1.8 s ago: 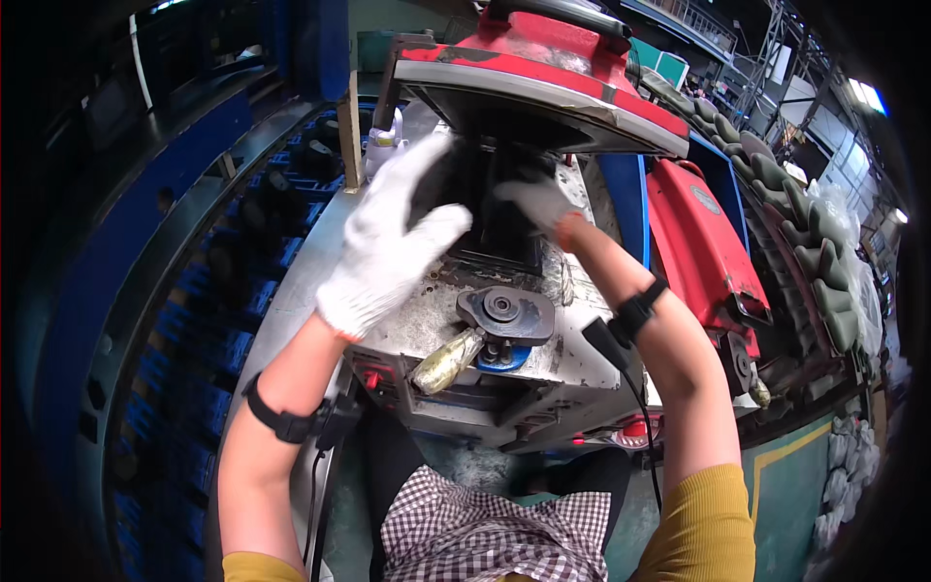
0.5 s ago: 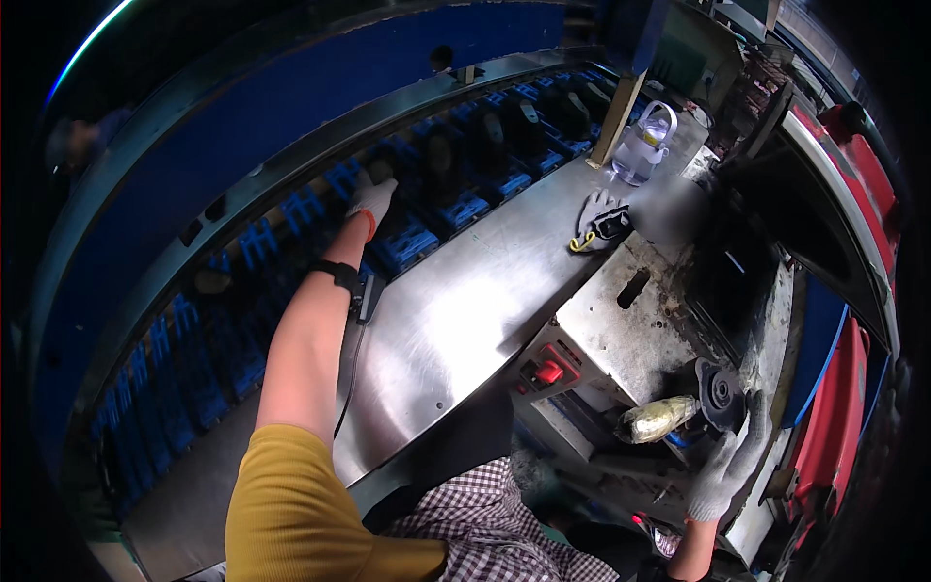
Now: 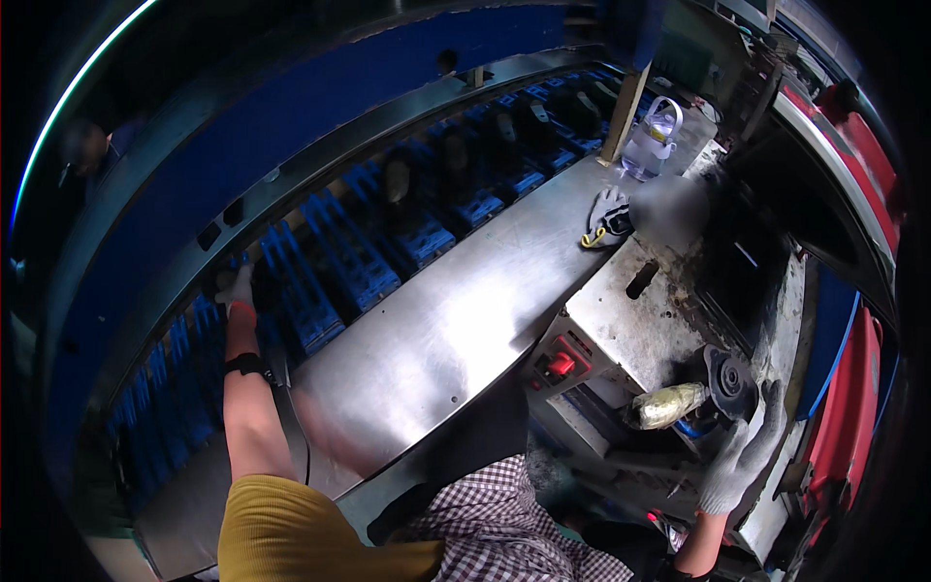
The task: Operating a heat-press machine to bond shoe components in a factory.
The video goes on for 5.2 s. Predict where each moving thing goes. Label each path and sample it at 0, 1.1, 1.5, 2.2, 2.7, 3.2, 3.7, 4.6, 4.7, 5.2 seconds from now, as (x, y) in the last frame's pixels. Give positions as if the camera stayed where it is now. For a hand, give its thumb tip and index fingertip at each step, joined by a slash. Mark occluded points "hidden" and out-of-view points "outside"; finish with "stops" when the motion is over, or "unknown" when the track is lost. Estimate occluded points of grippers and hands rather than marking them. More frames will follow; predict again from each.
red press lid with black handle: (841, 182) (841, 182) (841, 182) (830, 201) (773, 275) (765, 266) (766, 248) stops
red press lid with black handle: (847, 415) (847, 415) (847, 415) (847, 415) (847, 415) (847, 415) (847, 415) (876, 438) hidden hidden
cam latch with tape-wrapped handle: (698, 396) (698, 396) (698, 396) (698, 396) (689, 389) (721, 425) (731, 406) stops
cam latch with tape-wrapped handle: hidden hidden hidden hidden hidden hidden (799, 559) (787, 573) stops
black shoe on green last: (228, 279) (698, 276) (761, 263) (777, 278) hidden hidden hidden hidden hidden hidden
black shoe on green last: hidden hidden hidden hidden hidden hidden hidden (832, 518) (832, 518) (853, 451)
left hand: (250, 261)/(219, 276) (635, 263)/(676, 252) (786, 206)/(810, 113) (871, 164)/(856, 133) (790, 354)/(763, 343) (776, 350)/(756, 332) (819, 350)/(818, 312) unknown
right hand: (742, 418)/(776, 387) (719, 302)/(730, 258) (773, 244)/(788, 234) (778, 316)/(787, 299) (643, 442)/(601, 388) (722, 437)/(687, 413) (810, 556)/(814, 550) (816, 544)/(826, 532) (829, 503)/(848, 484) (860, 438)/(854, 441)

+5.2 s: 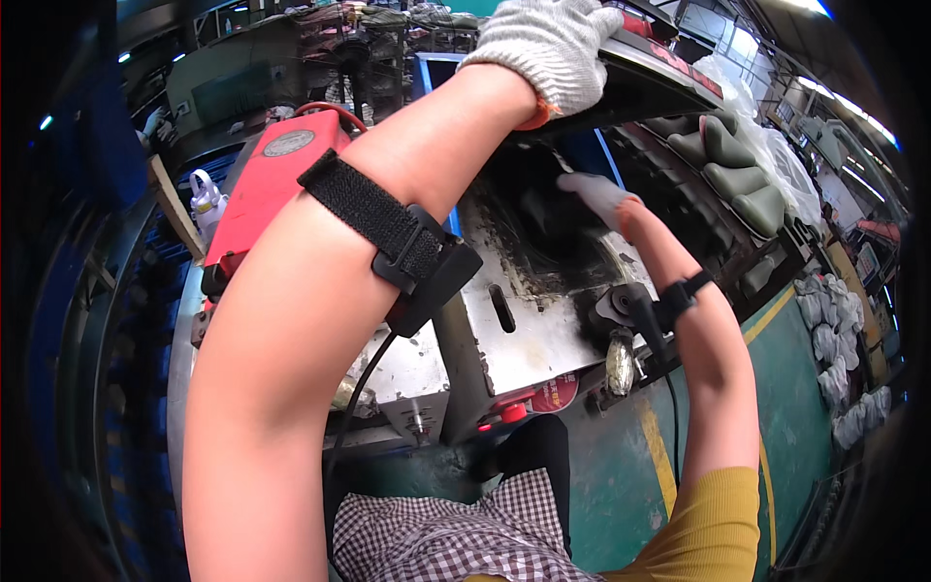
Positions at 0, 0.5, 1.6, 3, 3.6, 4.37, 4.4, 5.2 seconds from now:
red press lid with black handle: (626, 58) (566, 69) stops
black shoe on green last: (553, 196) (356, 300) (107, 427) (100, 453) (100, 453) (100, 453) (100, 453) hidden
black shoe on green last: hidden hidden hidden hidden outside outside outside (503, 271)
left hand: (592, 54)/(597, 20) (378, 367)/(364, 291) (122, 433)/(117, 439) (319, 287)/(301, 260) (142, 575)/outside outside outside (404, 343)/(356, 243)
right hand: (553, 181)/(559, 186) (539, 280)/(473, 269) (414, 344)/(424, 298) (315, 379)/(295, 331) (323, 376)/(296, 334) (335, 371)/(308, 328) (334, 372)/(308, 329) (568, 305)/(534, 235)

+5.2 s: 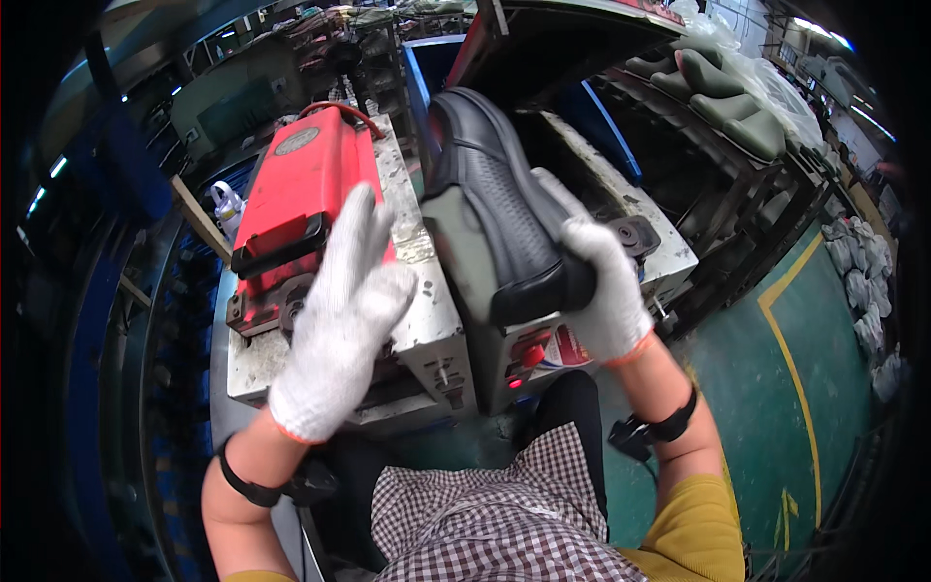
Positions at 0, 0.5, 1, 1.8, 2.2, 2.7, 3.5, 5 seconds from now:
red press lid with black handle: (567, 32) (580, 22) (586, 40) (538, 146) stops
cam latch with tape-wrapped handle: (633, 250) (633, 250) (633, 250) (635, 255) (643, 246) (666, 253) stops
black shoe on green last: (498, 207) (546, 155) (549, 164) hidden hidden hidden hidden hidden
left hand: (399, 263)/(361, 196) outside outside (530, 225)/(507, 178) (533, 224)/(507, 175) (357, 220)/(342, 187) (340, 241)/(316, 255) (346, 238)/(317, 248)
right hand: (558, 226)/(527, 174) (540, 170)/(545, 134) (556, 179)/(558, 145) (634, 301)/(622, 278) (677, 259)/(672, 212) (577, 186)/(594, 180) (589, 179)/(600, 176) (593, 176)/(601, 168)

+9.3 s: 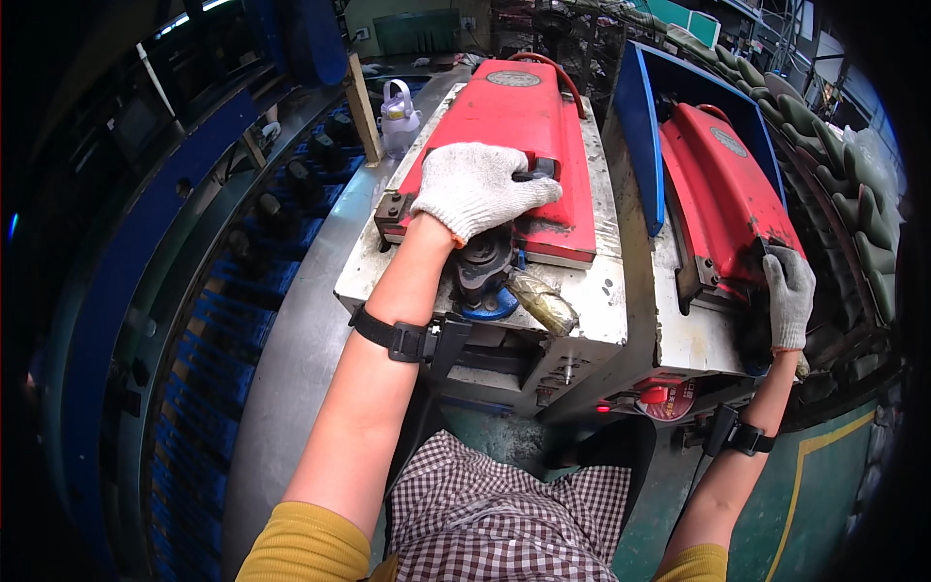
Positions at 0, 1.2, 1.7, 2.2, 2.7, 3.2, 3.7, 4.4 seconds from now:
red press lid with black handle: (508, 145) (508, 145) (508, 145) (508, 145) (508, 145) (508, 145) (495, 111) (458, 4)
cam latch with tape-wrapped handle: (514, 281) (514, 281) (514, 281) (514, 281) (514, 281) (467, 287) (453, 282) (453, 282)
black shoe on green last: hidden hidden hidden hidden hidden hidden (481, 190) (488, 143)

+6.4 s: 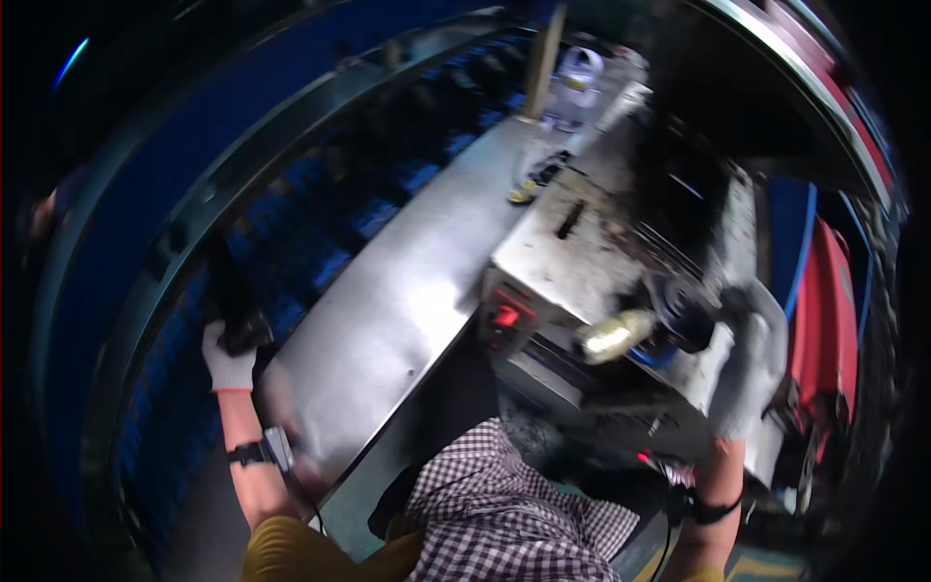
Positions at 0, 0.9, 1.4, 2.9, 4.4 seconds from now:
red press lid with black handle: (807, 80) (807, 80) (798, 103) (728, 197) (731, 200)
cam latch with tape-wrapped handle: (644, 320) (644, 320) (644, 320) (680, 336) (675, 322)
black shoe on green last: (233, 298) (707, 188) (688, 191) hidden hidden
left hand: (220, 324)/(235, 305) (706, 66)/outside unknown
right hand: (755, 316)/(745, 291) (708, 176)/(722, 168) (664, 179)/(701, 173) (721, 391)/(693, 360) (669, 336)/(695, 312)

